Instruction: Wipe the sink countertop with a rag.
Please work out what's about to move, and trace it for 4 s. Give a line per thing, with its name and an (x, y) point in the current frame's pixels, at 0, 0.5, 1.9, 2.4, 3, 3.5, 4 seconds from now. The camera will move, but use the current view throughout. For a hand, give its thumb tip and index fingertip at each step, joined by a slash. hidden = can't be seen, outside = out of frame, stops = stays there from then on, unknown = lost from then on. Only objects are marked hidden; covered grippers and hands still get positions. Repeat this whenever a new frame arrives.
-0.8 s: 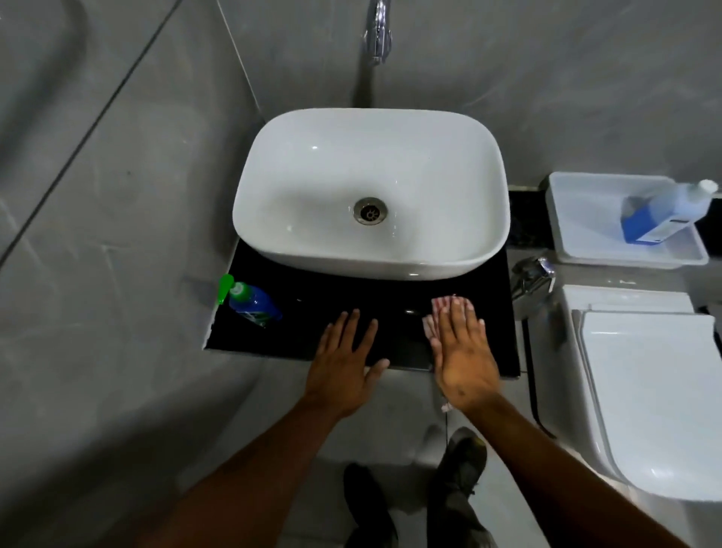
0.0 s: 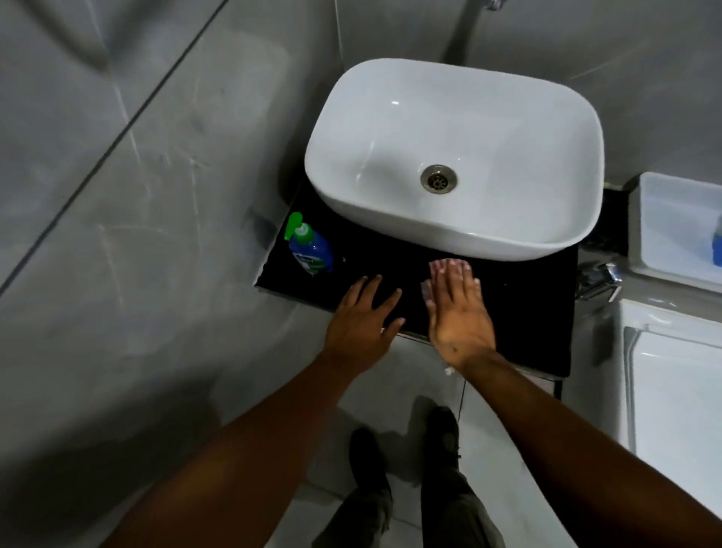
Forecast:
pink and white rag: (446, 296) (403, 289) (333, 248) (386, 298) (448, 296) (522, 297) (655, 276)
blue soap bottle with green pump: (309, 247) (309, 247) (252, 300) (299, 249) (310, 241) stops
left hand: (400, 318)/(395, 291) (323, 297)/(284, 270) (270, 319)/(245, 291) (308, 274)/(291, 240) (320, 299)/(314, 287) (462, 319)/(456, 291) (567, 309)/(566, 275)
right hand: (435, 301)/(445, 265) (391, 297)/(388, 265) (331, 258)/(311, 237) (386, 311)/(368, 284) (441, 304)/(440, 271) (515, 289)/(525, 263) (660, 266)/(665, 242)

